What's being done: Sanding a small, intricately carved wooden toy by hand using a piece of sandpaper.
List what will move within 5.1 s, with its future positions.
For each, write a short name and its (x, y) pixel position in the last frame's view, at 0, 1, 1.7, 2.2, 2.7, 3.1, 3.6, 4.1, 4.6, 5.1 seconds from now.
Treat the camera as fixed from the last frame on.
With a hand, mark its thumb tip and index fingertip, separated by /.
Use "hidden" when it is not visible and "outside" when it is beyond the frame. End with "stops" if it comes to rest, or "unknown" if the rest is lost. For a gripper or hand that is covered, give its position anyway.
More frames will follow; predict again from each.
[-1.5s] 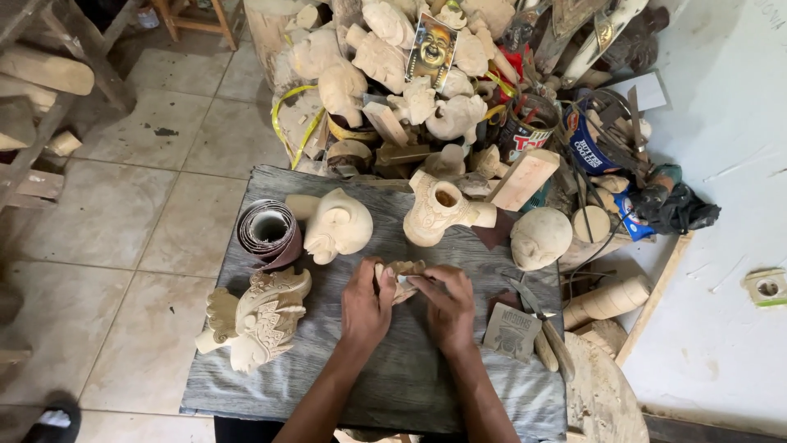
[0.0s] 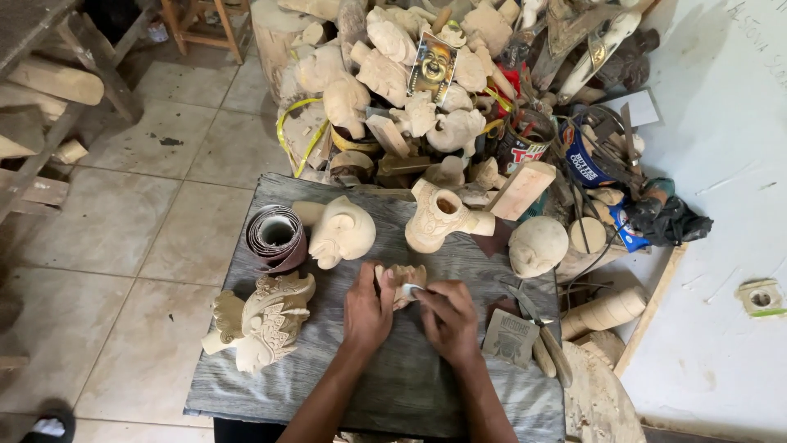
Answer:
small folded piece of sandpaper: (412, 290) (416, 291) (418, 287) (409, 289) (420, 293) (413, 294) (424, 294) (432, 290) (431, 284) (416, 287)
right hand: (425, 296)/(414, 290) (426, 301)/(419, 295) (426, 296)/(418, 290) (420, 297)/(411, 291) (432, 298)/(423, 295) (424, 302)/(415, 297) (434, 299)/(427, 297) (442, 295)/(435, 293) (442, 296)/(433, 292) (427, 297)/(418, 291)

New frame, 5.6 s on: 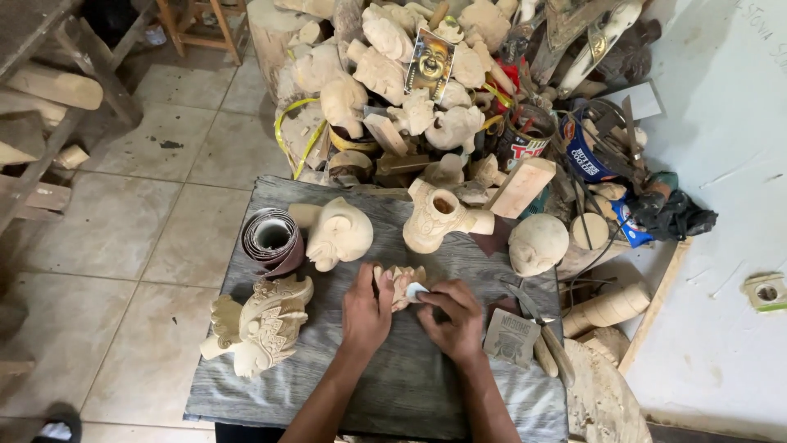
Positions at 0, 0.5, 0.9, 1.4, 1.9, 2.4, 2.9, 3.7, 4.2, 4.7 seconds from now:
small carved wooden toy: (402, 284) (403, 285) (403, 284) (403, 286) (402, 286) (402, 286) (402, 286) (409, 284) (410, 287) (419, 293)
small folded piece of sandpaper: (416, 292) (443, 279) (432, 269) (434, 266) (416, 283) (420, 285) (434, 274) (445, 270) (449, 268) (452, 265)
left hand: (386, 274)/(382, 270) (386, 274)/(383, 270) (385, 275)/(382, 270) (385, 275)/(382, 272) (385, 275)/(382, 272) (385, 276)/(382, 272) (381, 278)/(381, 271) (417, 293)/(404, 269) (410, 303)/(401, 261) (434, 342)/(417, 265)
right hand: (426, 298)/(418, 295) (459, 292)/(447, 285) (431, 286)/(431, 279) (441, 280)/(434, 272) (429, 289)/(418, 287) (441, 292)/(426, 288) (437, 287)/(433, 280) (443, 286)/(441, 274) (447, 286)/(446, 269) (450, 283)/(448, 268)

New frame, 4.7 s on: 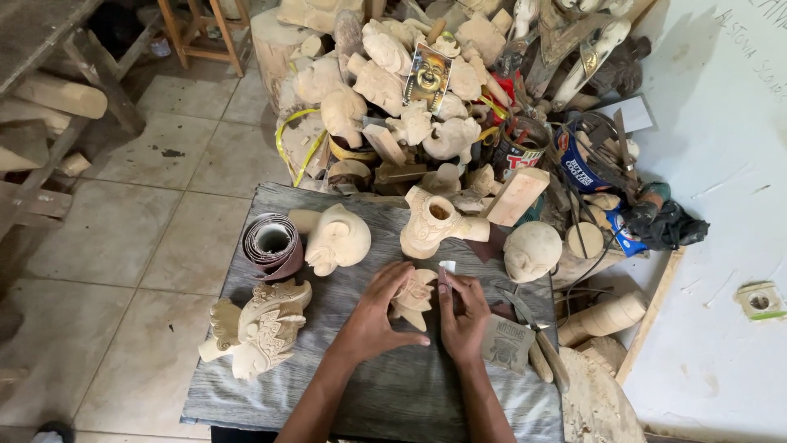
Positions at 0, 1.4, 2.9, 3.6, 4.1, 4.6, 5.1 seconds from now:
small carved wooden toy: (413, 295) (412, 297) (412, 307) stops
small folded piece of sandpaper: (446, 268) (426, 274) (406, 297) (428, 281) (419, 292) (408, 300) (421, 278)
left hand: (429, 344)/(411, 267) (422, 324)/(406, 264) (422, 338)/(413, 279) stops
right hand: (444, 286)/(442, 271) (447, 285)/(426, 276) (423, 294)/(410, 296) (452, 282)/(433, 279) (440, 287)/(424, 289) (427, 292)/(412, 291) (446, 284)/(427, 280)

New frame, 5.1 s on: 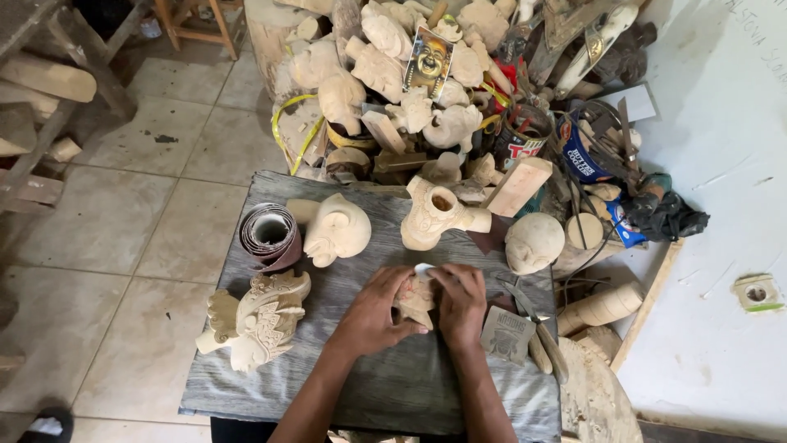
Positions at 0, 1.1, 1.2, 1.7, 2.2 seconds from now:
right hand: (449, 277)/(430, 272) (431, 286)/(423, 282) (444, 278)/(429, 278) stops

